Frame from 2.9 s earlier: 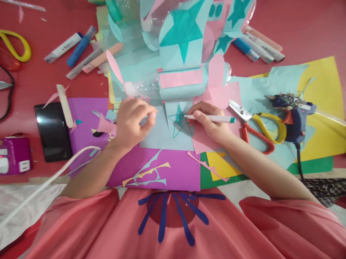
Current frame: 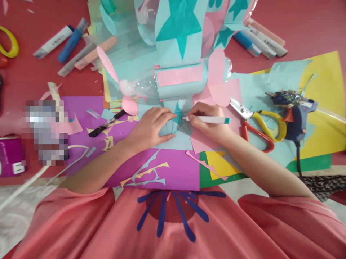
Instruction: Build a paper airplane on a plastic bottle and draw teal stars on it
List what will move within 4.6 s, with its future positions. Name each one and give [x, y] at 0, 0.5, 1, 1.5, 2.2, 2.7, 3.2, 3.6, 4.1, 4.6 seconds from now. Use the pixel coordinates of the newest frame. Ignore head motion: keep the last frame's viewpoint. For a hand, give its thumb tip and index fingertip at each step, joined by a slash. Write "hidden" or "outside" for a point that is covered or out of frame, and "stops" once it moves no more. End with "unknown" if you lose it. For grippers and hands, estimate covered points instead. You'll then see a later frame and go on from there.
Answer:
left hand: [173, 133]/[176, 118] [173, 133]/[177, 118] [174, 135]/[177, 127] [173, 136]/[177, 133] [174, 136]/[178, 133] [174, 136]/[178, 133] [175, 136]/[178, 133] [175, 136]/[177, 133] [174, 136]/[177, 133] [172, 139]/[170, 139]
right hand: [187, 117]/[190, 121] [187, 114]/[185, 116] [188, 121]/[190, 120] [187, 125]/[188, 128] [188, 120]/[188, 121] [189, 120]/[190, 121] [190, 120]/[191, 123] [190, 122]/[193, 124] [189, 124]/[190, 126] [185, 118]/[188, 119]

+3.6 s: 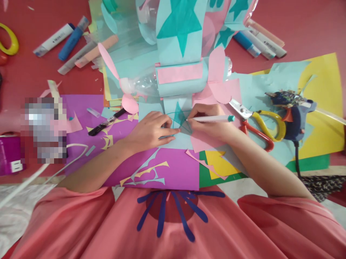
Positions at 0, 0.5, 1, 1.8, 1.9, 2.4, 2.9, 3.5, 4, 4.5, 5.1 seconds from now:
white marker with teal end: [211, 119] [209, 121] [210, 120] [203, 128] [203, 128] [199, 125] [199, 126] [199, 129] [198, 133] stops
left hand: [174, 135]/[177, 133] [173, 135]/[176, 133] [172, 138]/[170, 138] [168, 127]/[170, 129] stops
right hand: [190, 121]/[193, 123] [189, 123]/[190, 126] [185, 117]/[188, 119] [181, 127]/[181, 124] [181, 126]/[182, 124] [179, 123]/[181, 123] [180, 123]/[180, 124] [180, 126]/[182, 128] [179, 128]/[182, 131] [179, 130]/[182, 133] [179, 131]/[184, 133]

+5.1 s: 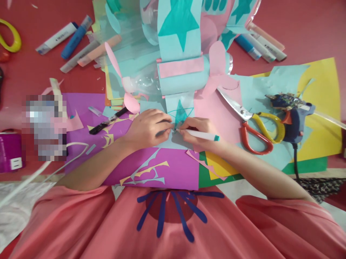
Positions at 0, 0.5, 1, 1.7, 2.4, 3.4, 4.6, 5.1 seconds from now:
white marker with teal end: [200, 135] [201, 133] [199, 136] [200, 135] [201, 134] [202, 133] [204, 129] [203, 126]
right hand: [180, 131]/[184, 134] [180, 132]/[182, 132] [180, 134]/[184, 137] [180, 135]/[187, 138] [181, 134]/[188, 137] [182, 131]/[188, 133] [185, 128]/[190, 130] [183, 124]/[185, 125]

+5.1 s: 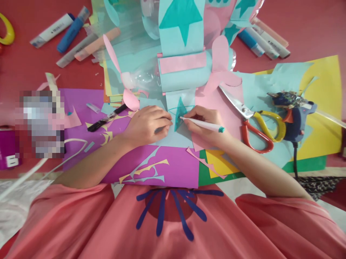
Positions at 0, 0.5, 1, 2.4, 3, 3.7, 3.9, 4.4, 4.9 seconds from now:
white marker with teal end: [203, 124] [206, 125] [206, 127] [215, 112] [210, 111] [212, 108] [211, 111] [211, 112] [214, 110]
right hand: [184, 122]/[186, 123] [186, 124]/[188, 123] [187, 126]/[189, 127] [188, 111]/[198, 118] [187, 113]/[201, 117] [189, 113]/[203, 118] [187, 113]/[200, 119] [189, 113]/[203, 117] [193, 109]/[205, 115]

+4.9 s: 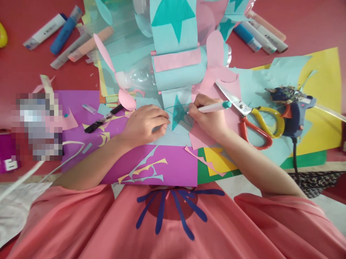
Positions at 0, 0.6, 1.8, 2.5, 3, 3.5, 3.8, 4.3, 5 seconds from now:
right hand: [190, 107]/[202, 113] [187, 111]/[200, 116] [188, 108]/[198, 115] [189, 116]/[202, 117] [189, 110]/[203, 113] [190, 118]/[203, 117] [191, 107]/[202, 113] [190, 114]/[203, 113] [190, 112]/[205, 112]

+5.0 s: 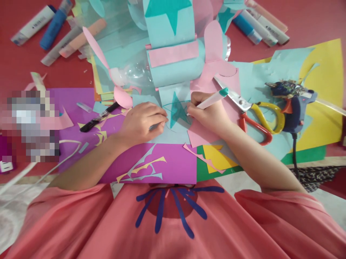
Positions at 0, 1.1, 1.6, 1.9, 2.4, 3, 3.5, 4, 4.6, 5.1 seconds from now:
white marker with teal end: [209, 102] [203, 103] [206, 103] [226, 92] [209, 106] [210, 108] [215, 104] [207, 107] [211, 108] [210, 103]
left hand: [164, 121]/[166, 124] [164, 121]/[167, 124] [164, 121]/[167, 124] [164, 121]/[167, 123] [169, 129]/[175, 121] stops
right hand: [188, 109]/[203, 109] [188, 113]/[201, 112] [189, 113]/[201, 113] [196, 91]/[200, 103] [185, 105]/[188, 105] [189, 109]/[194, 111] [190, 109]/[196, 110] [186, 107]/[190, 108] [192, 111]/[198, 112] [186, 105]/[192, 106]

